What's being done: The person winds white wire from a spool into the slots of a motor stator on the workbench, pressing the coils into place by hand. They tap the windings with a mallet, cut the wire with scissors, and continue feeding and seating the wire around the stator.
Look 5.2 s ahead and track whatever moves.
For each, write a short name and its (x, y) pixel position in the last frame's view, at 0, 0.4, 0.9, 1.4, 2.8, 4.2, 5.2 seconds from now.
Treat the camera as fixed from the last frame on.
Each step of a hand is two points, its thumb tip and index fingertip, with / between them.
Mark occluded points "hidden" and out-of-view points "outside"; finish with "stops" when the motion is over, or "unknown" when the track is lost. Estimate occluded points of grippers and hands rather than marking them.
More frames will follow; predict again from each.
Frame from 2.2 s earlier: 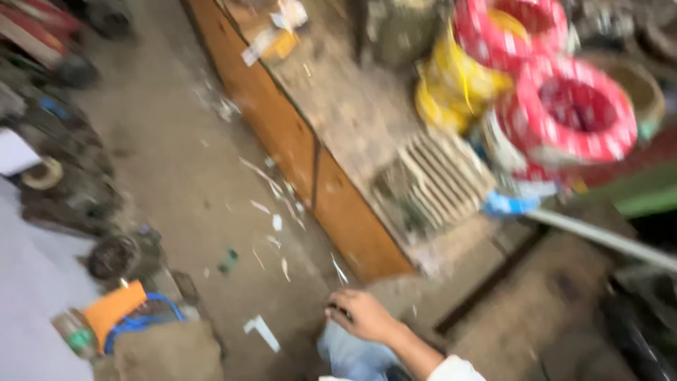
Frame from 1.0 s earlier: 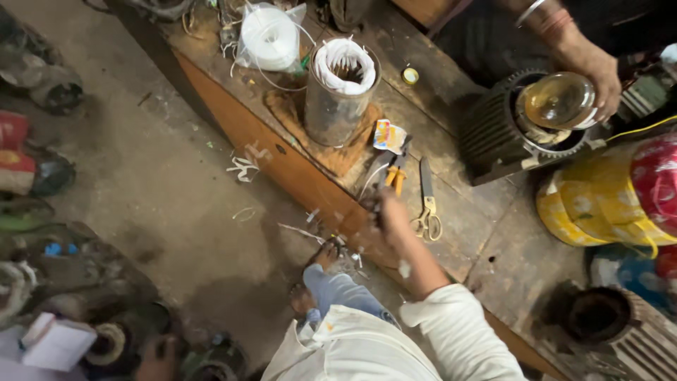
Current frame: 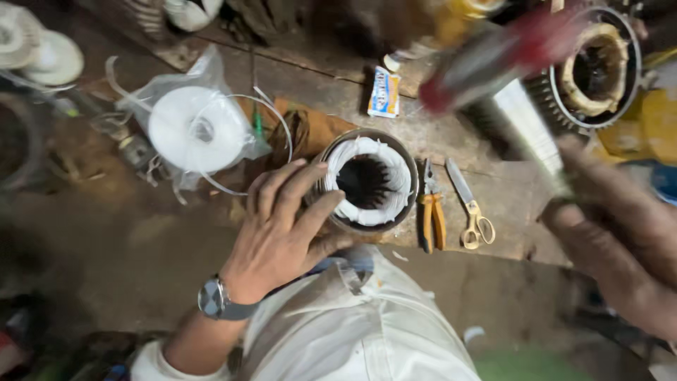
red-tipped mallet with metal handle: (526, 119) (453, 189) (465, 232) (387, 275) (425, 267) (405, 313) (408, 258)
steel cylindrical stator with white windings: (367, 182) (370, 198) (363, 207) (356, 210) (361, 213) (366, 190) (365, 188)
left hand: (341, 240)/(328, 202) (356, 249)/(348, 205) (349, 269)/(343, 211) (337, 271)/(321, 215) (343, 271)/(342, 236) (353, 167)/(354, 143) (346, 165)/(355, 145)
right hand: (545, 235)/(540, 177) (524, 277)/(506, 225) (504, 317)/(501, 276) (443, 360)/(441, 317) (515, 344)/(497, 296) (474, 288)/(453, 275) (489, 253)/(448, 253)

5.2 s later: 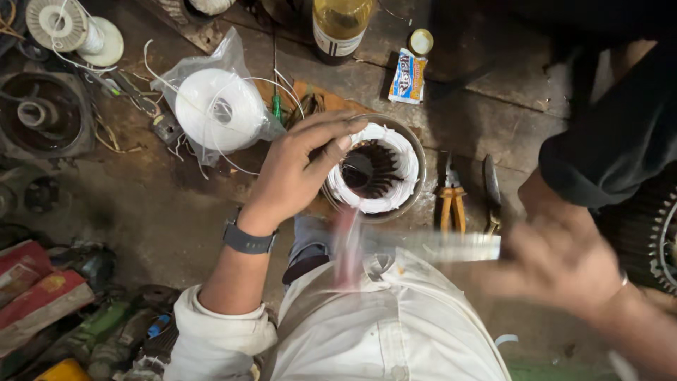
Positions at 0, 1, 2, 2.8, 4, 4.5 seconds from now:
red-tipped mallet with metal handle: (413, 248) (418, 203) (526, 244) (482, 177) (486, 185) (486, 185)
steel cylindrical stator with white windings: (370, 169) (371, 177) (375, 184) (384, 178) (439, 208) (447, 217)
left hand: (350, 143)/(362, 122) (334, 150)/(356, 130) (339, 168)/(357, 139) (467, 64)/(432, 15) (387, 153)/(444, 147) (428, 184)/(412, 159)
right hand: (505, 254)/(455, 248) (441, 296)/(443, 256) (472, 295)/(507, 274) (480, 212)/(499, 174) (436, 244)/(455, 208) (475, 249)/(465, 247)

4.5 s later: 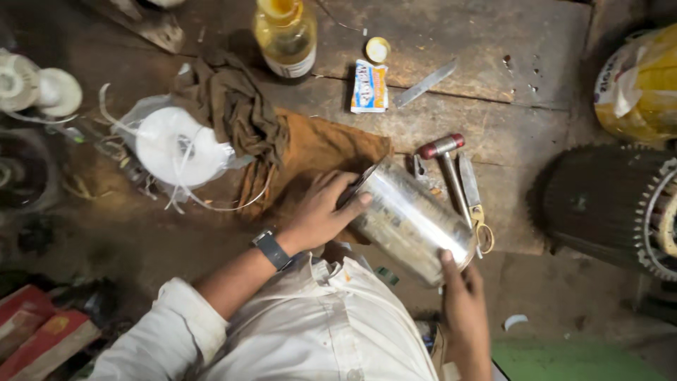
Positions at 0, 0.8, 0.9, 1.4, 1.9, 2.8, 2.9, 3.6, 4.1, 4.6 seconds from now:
steel cylindrical stator with white windings: (410, 222) (317, 186) (299, 179) (328, 196) (334, 207) (330, 220) (330, 220) (340, 213) (342, 198) (342, 196)
left hand: (383, 193)/(368, 166) (343, 200)/(308, 189) (347, 210)/(323, 193) (287, 216)/(273, 205) (343, 168)/(368, 135) (375, 185)/(388, 141) (373, 184)/(385, 145) (375, 164)/(382, 151) (318, 223)/(324, 217) (315, 236)/(325, 226)
right hand: (448, 248)/(442, 245) (368, 213)/(369, 198) (345, 214)/(343, 196) (405, 231)/(408, 204) (343, 195)/(371, 142) (342, 178)/(381, 132) (342, 171)/(387, 127) (351, 185)/(381, 161) (345, 245)/(356, 231) (336, 254)/(350, 227)

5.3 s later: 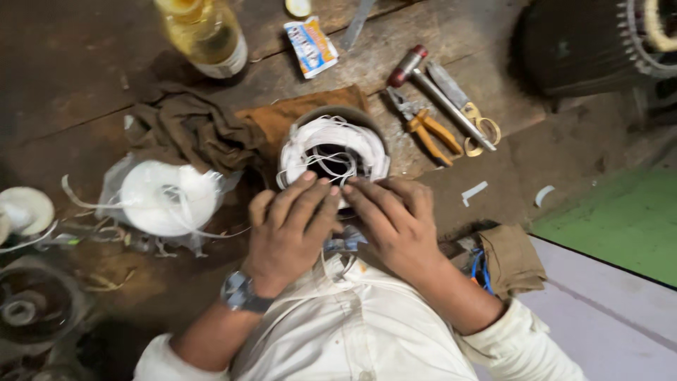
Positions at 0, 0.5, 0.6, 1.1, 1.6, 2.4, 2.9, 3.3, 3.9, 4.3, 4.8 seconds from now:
red-tipped mallet with metal handle: (435, 92) (430, 81) (427, 80) (439, 166) (404, 147) (411, 188) (409, 151) (410, 206) (398, 143) (425, 194) (399, 119)
steel cylindrical stator with white windings: (334, 159) (333, 152) (334, 149) (333, 156) (344, 150) (346, 158) (350, 157) (354, 153) (348, 158) (344, 155) (346, 151)
left hand: (341, 219)/(335, 192) (334, 205)/(335, 176) (334, 199)/(334, 171) (315, 161)/(295, 136) (328, 105)/(336, 78) (351, 98)/(333, 86) (354, 101)/(338, 87) (354, 106)/(340, 91) (358, 86)/(348, 74) (357, 77)/(347, 72) (330, 62)/(340, 64)
right hand: (362, 216)/(358, 185) (432, 99)/(435, 68) (432, 96)/(430, 67) (506, 156)/(457, 155) (482, 179)/(425, 169) (473, 208)/(430, 212) (481, 210)/(440, 190) (485, 226)/(442, 221) (483, 153)/(428, 153) (464, 158)/(439, 185) (459, 120)/(424, 130)

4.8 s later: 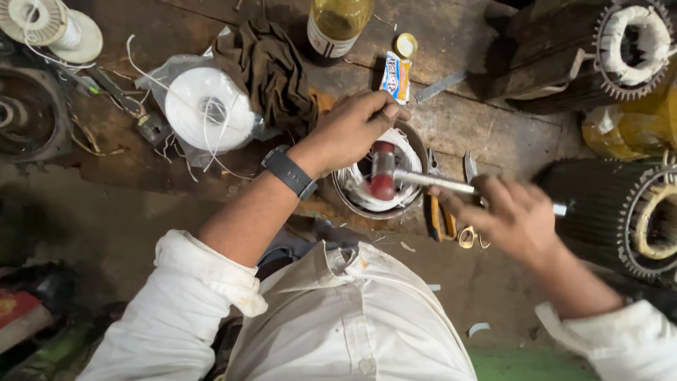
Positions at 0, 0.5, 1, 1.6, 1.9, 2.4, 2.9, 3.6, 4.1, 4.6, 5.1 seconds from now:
red-tipped mallet with metal handle: (423, 180) (429, 262) (452, 185) (531, 161) (429, 195) (523, 202) (403, 229) (467, 211) (524, 222) (489, 193) (479, 195)
steel cylindrical stator with white windings: (379, 171) (378, 169) (385, 168) (378, 177) (373, 180) (375, 181) (373, 181) (376, 180) (362, 177) (379, 175) (377, 172)
left hand: (411, 101)/(414, 108) (385, 151)/(393, 111) (390, 139)/(378, 117) (342, 224)/(345, 185) (345, 232)/(340, 197) (350, 237)/(348, 202) (342, 234)/(345, 191) (339, 232)/(339, 191) (344, 214)/(352, 191) (378, 217)/(381, 195) (311, 182)/(299, 151)
right hand: (470, 208)/(440, 198) (449, 242)/(456, 242) (498, 242)/(482, 208) (471, 271)/(460, 229) (476, 268)/(466, 216) (504, 279)/(518, 239) (427, 290)/(426, 257) (460, 276)/(480, 239) (511, 240)/(538, 198) (488, 222)/(500, 184) (391, 174)/(399, 153)

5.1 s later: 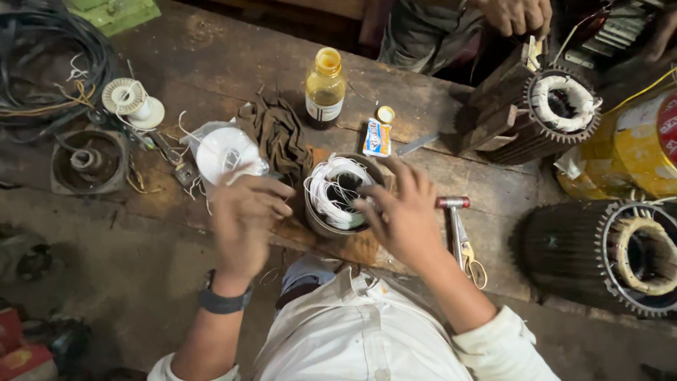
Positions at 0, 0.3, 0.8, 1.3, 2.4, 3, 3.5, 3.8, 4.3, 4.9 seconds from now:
left hand: (284, 196)/(279, 176) (301, 190)/(301, 175) (318, 168)/(312, 165) (361, 94)/(360, 99) (338, 266)/(340, 242) (157, 168)/(182, 178) (334, 233)/(329, 218) (366, 226)/(359, 217) (372, 239)/(360, 223) (340, 237)/(355, 214)
right hand: (353, 196)/(360, 180) (312, 192)/(331, 186) (360, 272)/(376, 255) (379, 274)/(398, 253) (348, 249)/(366, 199) (384, 263)/(400, 241) (401, 231)/(402, 213) (434, 197)/(433, 183) (389, 252)/(391, 229) (401, 252)/(402, 240)

